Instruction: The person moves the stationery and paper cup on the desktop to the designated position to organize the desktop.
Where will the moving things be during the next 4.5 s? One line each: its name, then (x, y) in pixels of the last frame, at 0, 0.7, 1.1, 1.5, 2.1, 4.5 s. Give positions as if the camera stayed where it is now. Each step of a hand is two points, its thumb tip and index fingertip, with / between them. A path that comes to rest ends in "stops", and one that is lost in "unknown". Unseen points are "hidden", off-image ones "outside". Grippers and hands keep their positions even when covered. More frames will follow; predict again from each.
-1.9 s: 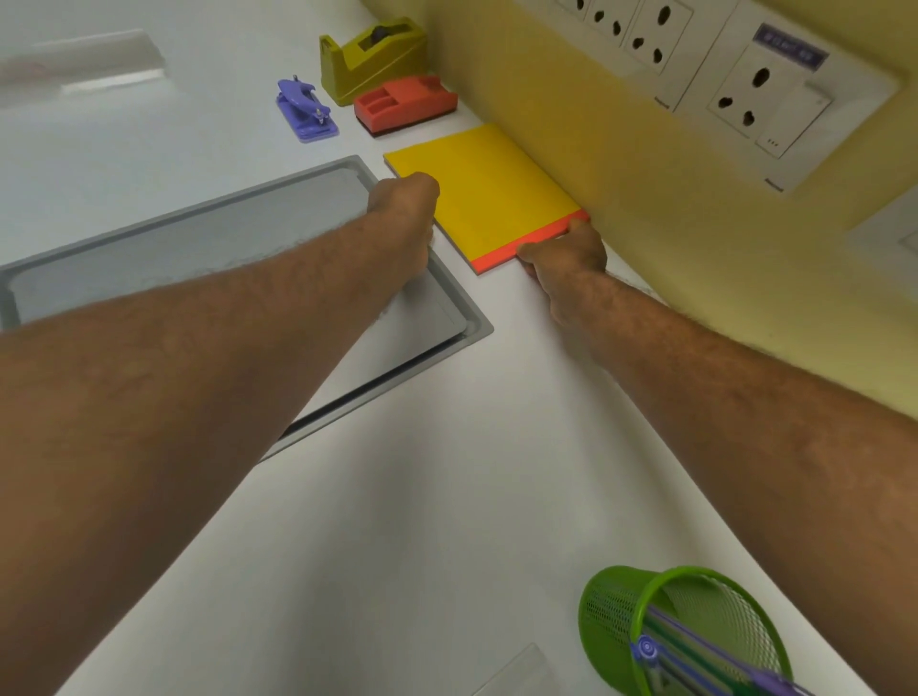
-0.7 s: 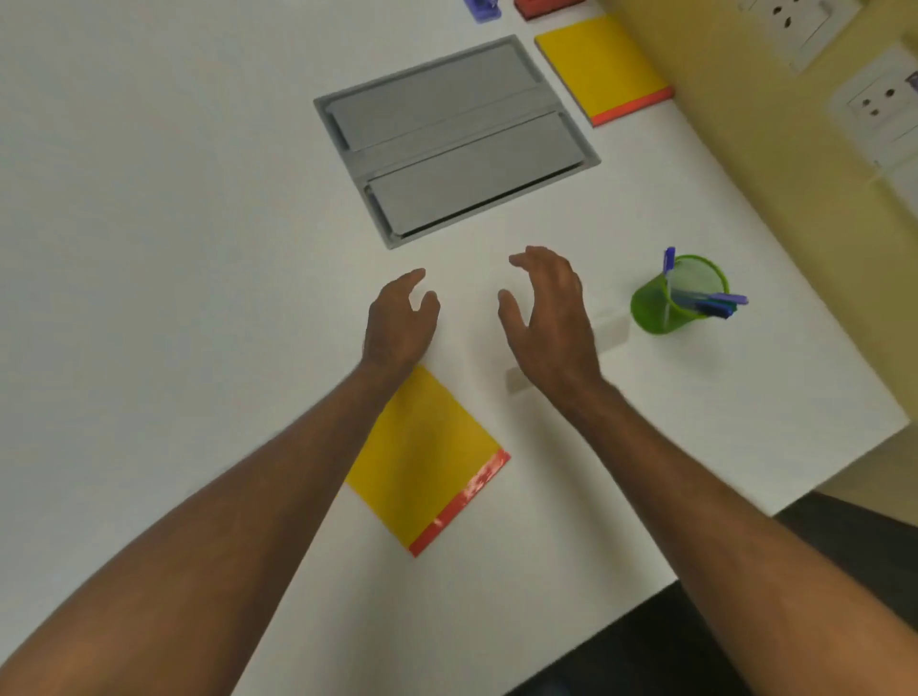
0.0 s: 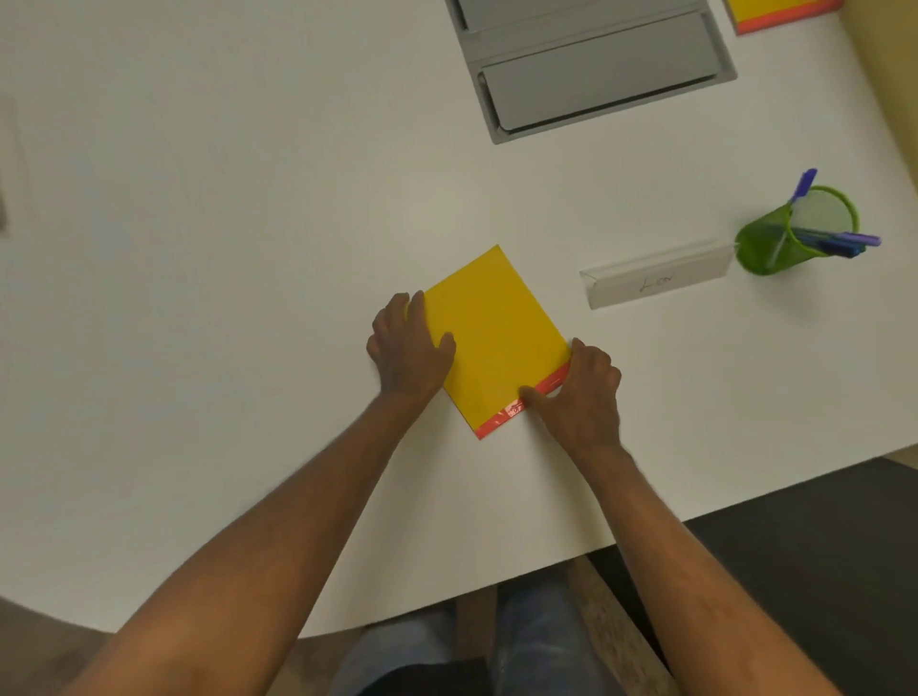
yellow sticky note pad with red strip: (492, 339) (497, 337) (498, 342) (571, 258) outside outside
left hand: (450, 334)/(416, 297) (465, 338)/(418, 293) (448, 318)/(423, 293) (472, 247)/(464, 233) (707, 1)/outside outside
right hand: (521, 388)/(576, 343) (518, 387)/(573, 342) (534, 384)/(569, 348) (639, 293)/(653, 259) (854, 37)/(869, 8) (806, 33)/(813, 6)

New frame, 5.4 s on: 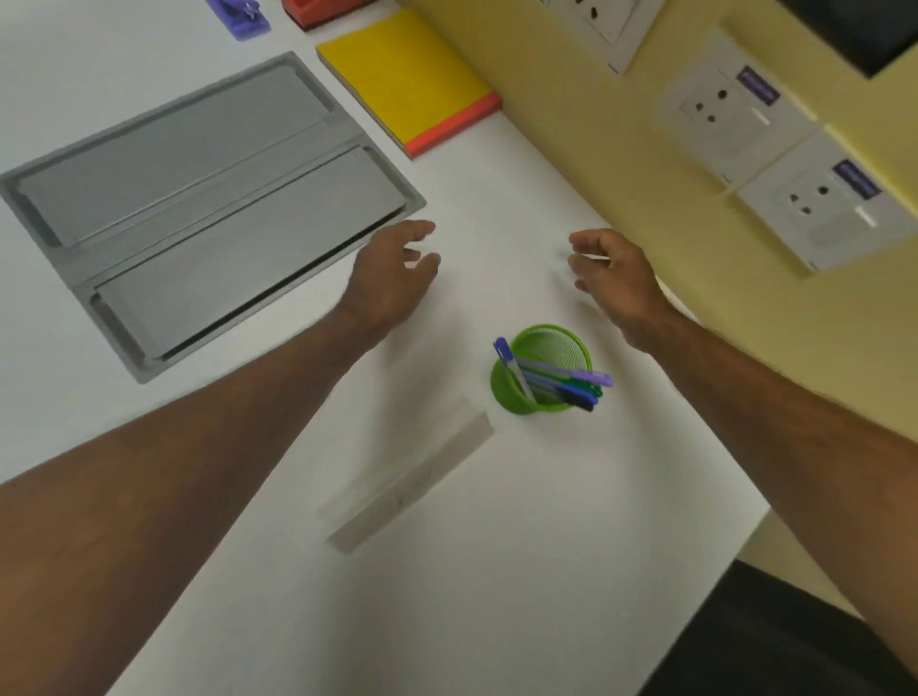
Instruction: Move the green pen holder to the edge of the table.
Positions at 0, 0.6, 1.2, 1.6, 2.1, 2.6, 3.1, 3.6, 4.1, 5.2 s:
green mesh pen holder: (541, 372) (541, 372) (536, 358) (517, 261) (508, 147) (503, 127) stops
left hand: (433, 253)/(432, 224) (510, 406)/(494, 338) (524, 387)/(510, 333) (500, 287)/(491, 246) (495, 167)/(484, 126) (493, 143)/(481, 103) (485, 156)/(461, 115) (421, 288)/(393, 238) (254, 660)/(225, 552) outside
right hand: (574, 259)/(570, 241) (570, 449)/(595, 391) (532, 398)/(567, 349) (515, 290)/(542, 250) (504, 170)/(531, 137) (497, 143)/(523, 116) (504, 168)/(545, 140) (526, 304)/(566, 260) (464, 622)/(515, 510) outside

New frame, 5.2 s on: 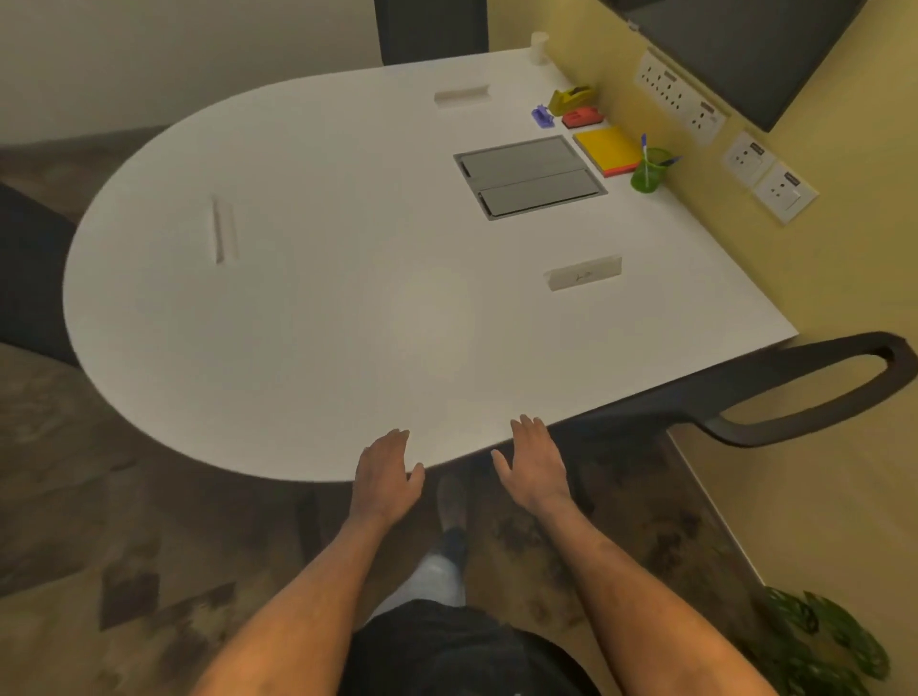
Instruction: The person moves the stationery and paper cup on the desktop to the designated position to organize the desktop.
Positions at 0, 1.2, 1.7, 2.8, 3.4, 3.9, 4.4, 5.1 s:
left hand: (421, 464)/(404, 431) outside outside outside outside outside (86, 24)/(103, 16) outside
right hand: (495, 448)/(518, 418) outside outside outside outside (4, 77)/(40, 76) (111, 36)/(139, 41) (243, 12)/(264, 22)

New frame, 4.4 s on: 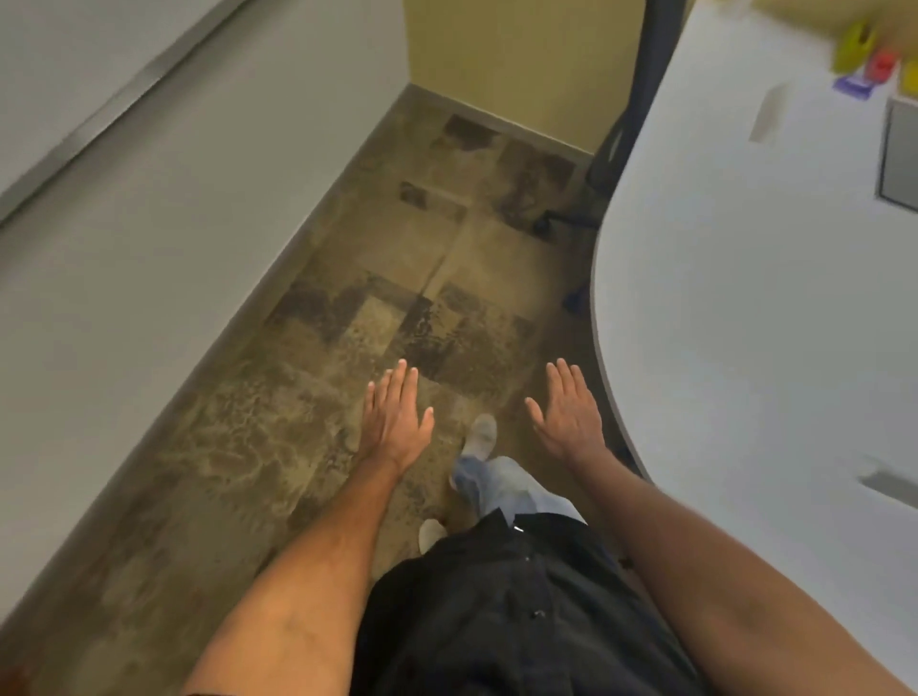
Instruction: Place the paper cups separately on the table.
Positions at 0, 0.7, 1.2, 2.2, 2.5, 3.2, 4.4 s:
white paper cup: hidden outside outside outside outside outside (766, 35)
left hand: (429, 412)/(409, 371) (493, 181)/(488, 153) (563, 118)/(573, 98) (727, 26)/(737, 6) outside outside (763, 42)/(761, 26)
right hand: (532, 398)/(556, 367) (566, 196)/(591, 188) (623, 138)/(655, 143) (741, 61)/(772, 65) (756, 29)/(783, 32) outside (760, 12)/(779, 27)

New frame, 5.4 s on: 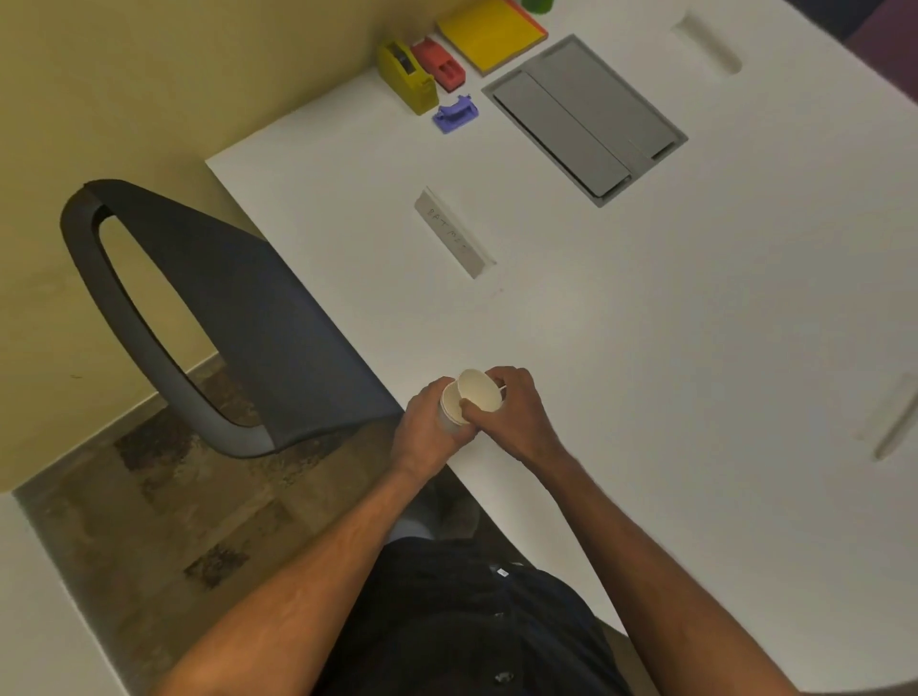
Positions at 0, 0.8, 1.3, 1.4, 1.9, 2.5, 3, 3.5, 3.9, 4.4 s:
white paper cup: (479, 392) (501, 286) stops
white paper cup: (453, 405) (428, 390) (464, 383) (497, 401) outside outside outside outside outside outside
left hand: (492, 421)/(469, 390) (453, 418)/(426, 376) (489, 411)/(464, 368) (521, 432)/(497, 383) outside outside outside outside outside outside
right hand: (459, 406)/(486, 375) (485, 296)/(514, 270) (502, 351)/(540, 330) (517, 397)/(548, 375) outside/(742, 662) outside outside outside outside outside

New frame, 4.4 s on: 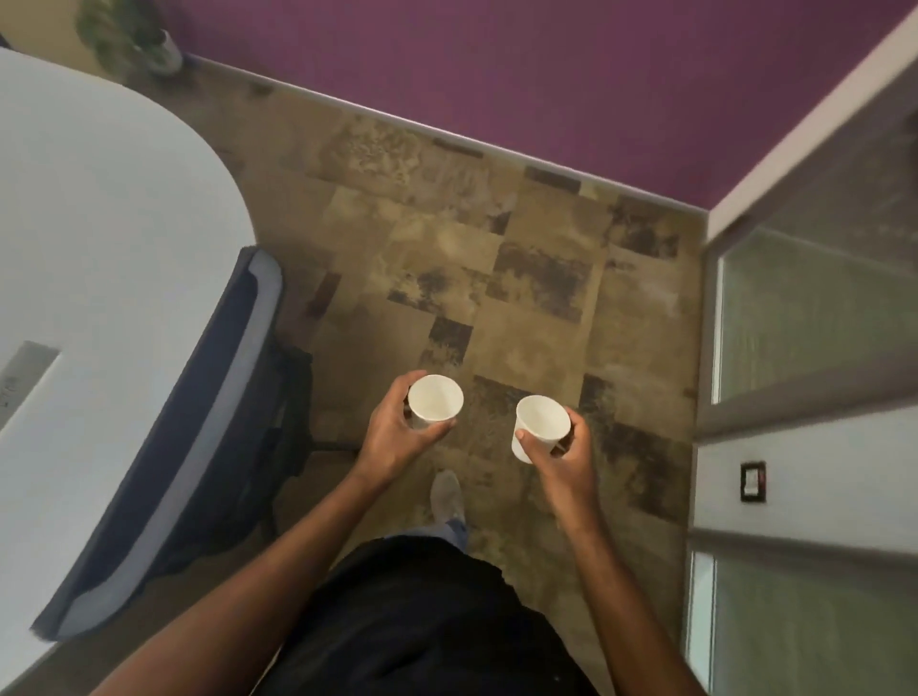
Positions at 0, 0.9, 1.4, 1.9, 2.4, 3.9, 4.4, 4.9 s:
white paper cup: (539, 426) (452, 125) (296, 72) (106, 92) (23, 195) (53, 310) stops
white paper cup: (435, 400) (379, 160) (239, 122) (123, 155) (119, 186) (81, 151) outside outside
left hand: (451, 424)/(428, 378) (403, 161)/(359, 153) (260, 110)/(213, 123) (138, 138)/(98, 164) (119, 168)/(109, 203) (87, 132)/(62, 166) outside outside
right hand: (520, 434)/(555, 408) (448, 129)/(452, 106) (293, 71)/(286, 52) (119, 94)/(84, 72) (39, 177)/outside (21, 91)/(1, 111) outside outside

